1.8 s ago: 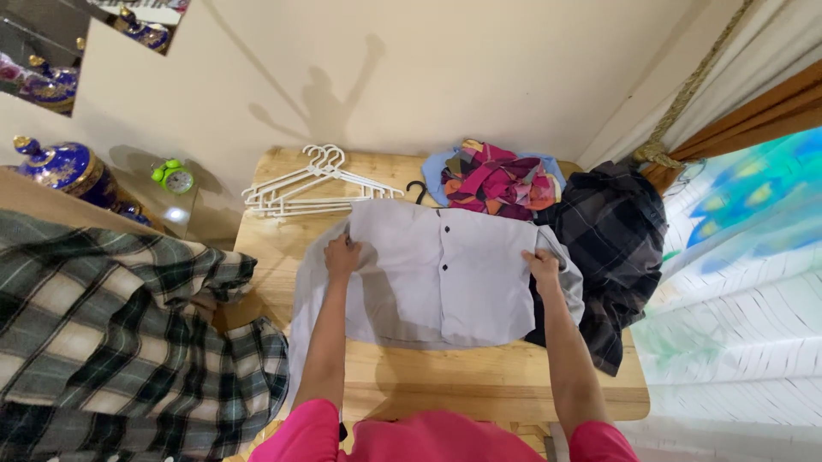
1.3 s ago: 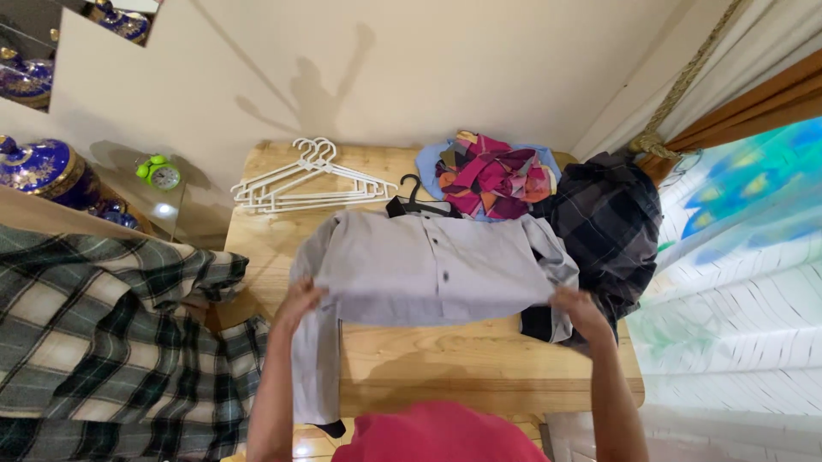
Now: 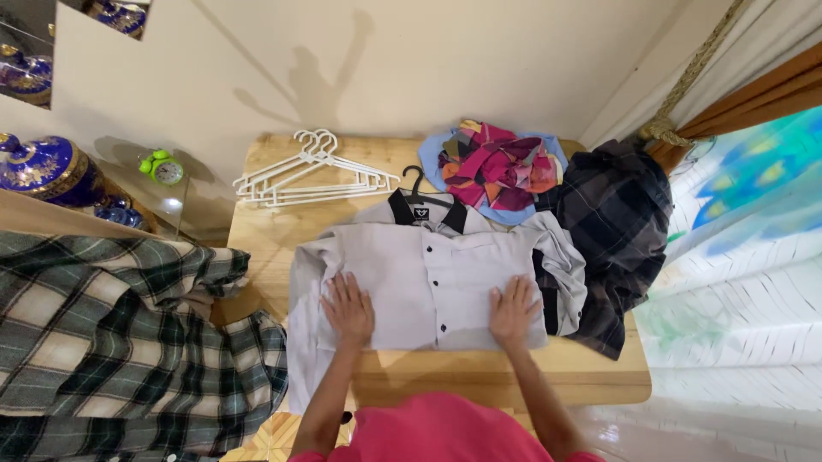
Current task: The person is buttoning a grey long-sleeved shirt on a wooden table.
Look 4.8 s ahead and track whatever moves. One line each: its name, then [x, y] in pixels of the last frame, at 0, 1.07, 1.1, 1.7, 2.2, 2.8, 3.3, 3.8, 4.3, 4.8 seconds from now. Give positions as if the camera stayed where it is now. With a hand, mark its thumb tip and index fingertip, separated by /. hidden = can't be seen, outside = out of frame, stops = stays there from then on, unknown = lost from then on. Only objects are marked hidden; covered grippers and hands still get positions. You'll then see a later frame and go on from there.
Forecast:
left hand: [367, 293]/[351, 273] [327, 271]/[322, 270] [324, 280]/[318, 279] [337, 280]/[313, 266] [377, 280]/[365, 258] [367, 272]/[352, 253] stops
right hand: [494, 291]/[517, 277] [555, 277]/[552, 277] [558, 286]/[554, 288] [556, 280]/[559, 283] [490, 281]/[506, 261] [490, 280]/[507, 261] [565, 275]/[577, 273] [588, 266]/[587, 271] [622, 266]/[617, 268] [510, 283]/[507, 274]

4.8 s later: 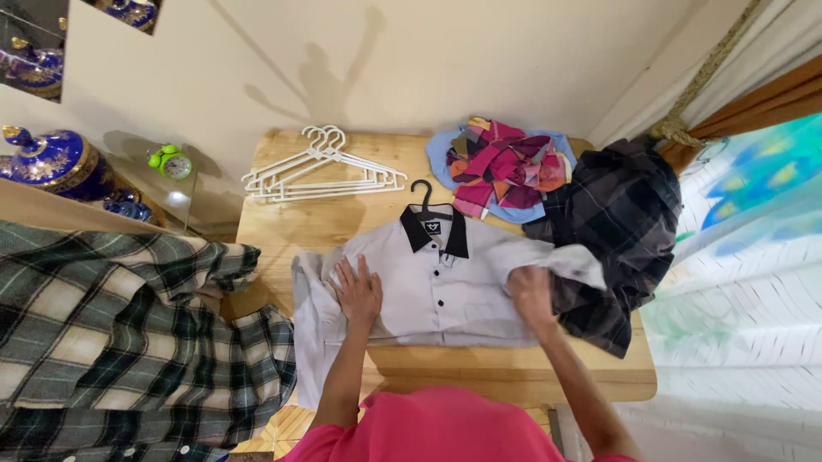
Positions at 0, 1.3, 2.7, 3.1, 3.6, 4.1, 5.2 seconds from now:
left hand: [376, 275]/[360, 255] [377, 276]/[362, 256] [329, 234]/[328, 224] [331, 228]/[331, 219] [438, 231]/[441, 204] [298, 286]/[284, 280] [264, 323]/[267, 326]
right hand: [518, 288]/[516, 279] [533, 242]/[528, 235] [520, 324]/[517, 297] [537, 325]/[529, 316] [538, 304]/[543, 302] [553, 308]/[555, 308] [494, 289]/[506, 270]

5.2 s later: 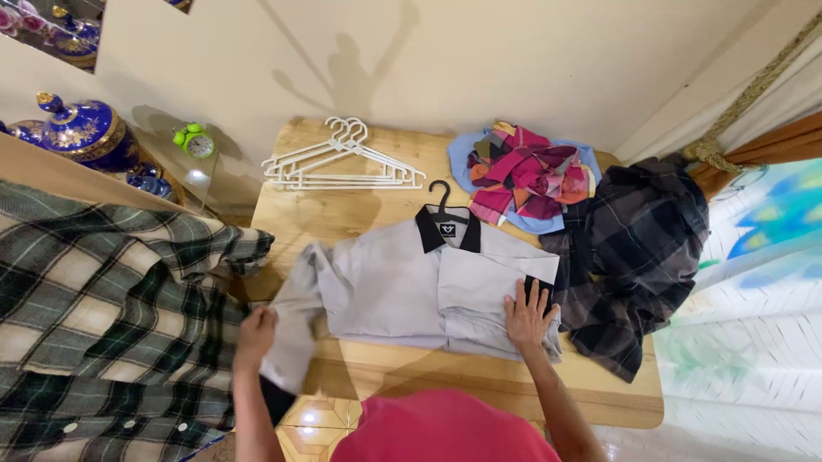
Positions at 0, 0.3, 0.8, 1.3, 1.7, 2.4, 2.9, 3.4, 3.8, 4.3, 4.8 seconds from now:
left hand: [276, 311]/[278, 315] [322, 267]/[328, 256] [365, 287]/[351, 267] [370, 301]/[329, 271] [371, 300]/[329, 271] [369, 303]/[330, 272] [364, 286]/[342, 274] [365, 286]/[351, 275] [352, 308]/[361, 303] [361, 304]/[365, 305] [401, 276]/[386, 271]
right hand: [507, 297]/[521, 279] [507, 299]/[521, 281] [506, 296]/[518, 278] [414, 272]/[426, 252] [423, 246]/[423, 244] [599, 236]/[590, 240] [562, 263]/[573, 258] [577, 258]/[590, 254] [496, 252]/[506, 247] [464, 266]/[467, 258] [519, 296]/[537, 279]

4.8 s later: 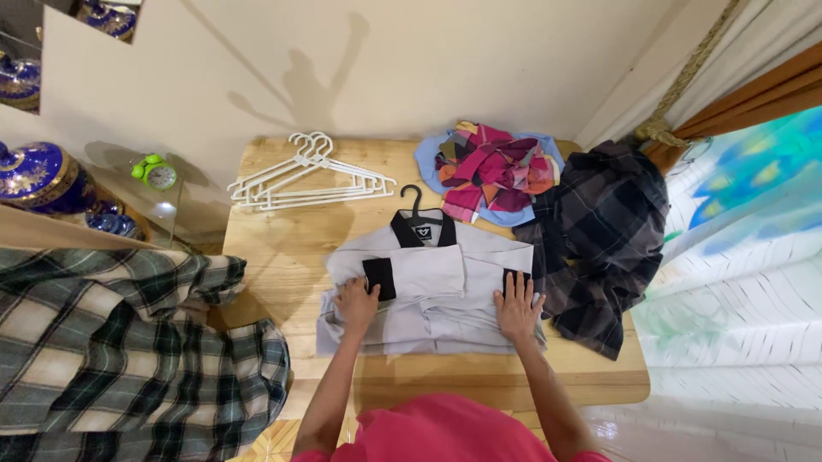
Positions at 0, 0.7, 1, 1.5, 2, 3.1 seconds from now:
left hand: [378, 285]/[363, 282] [388, 287]/[375, 264] [380, 288]/[365, 267] [379, 293]/[364, 271] [393, 285]/[378, 263] [290, 310]/[288, 293]
right hand: [496, 290]/[511, 270] [460, 287]/[477, 264] [473, 290]/[490, 267] [482, 287]/[499, 264] [445, 285]/[456, 262] [466, 249]/[473, 239]

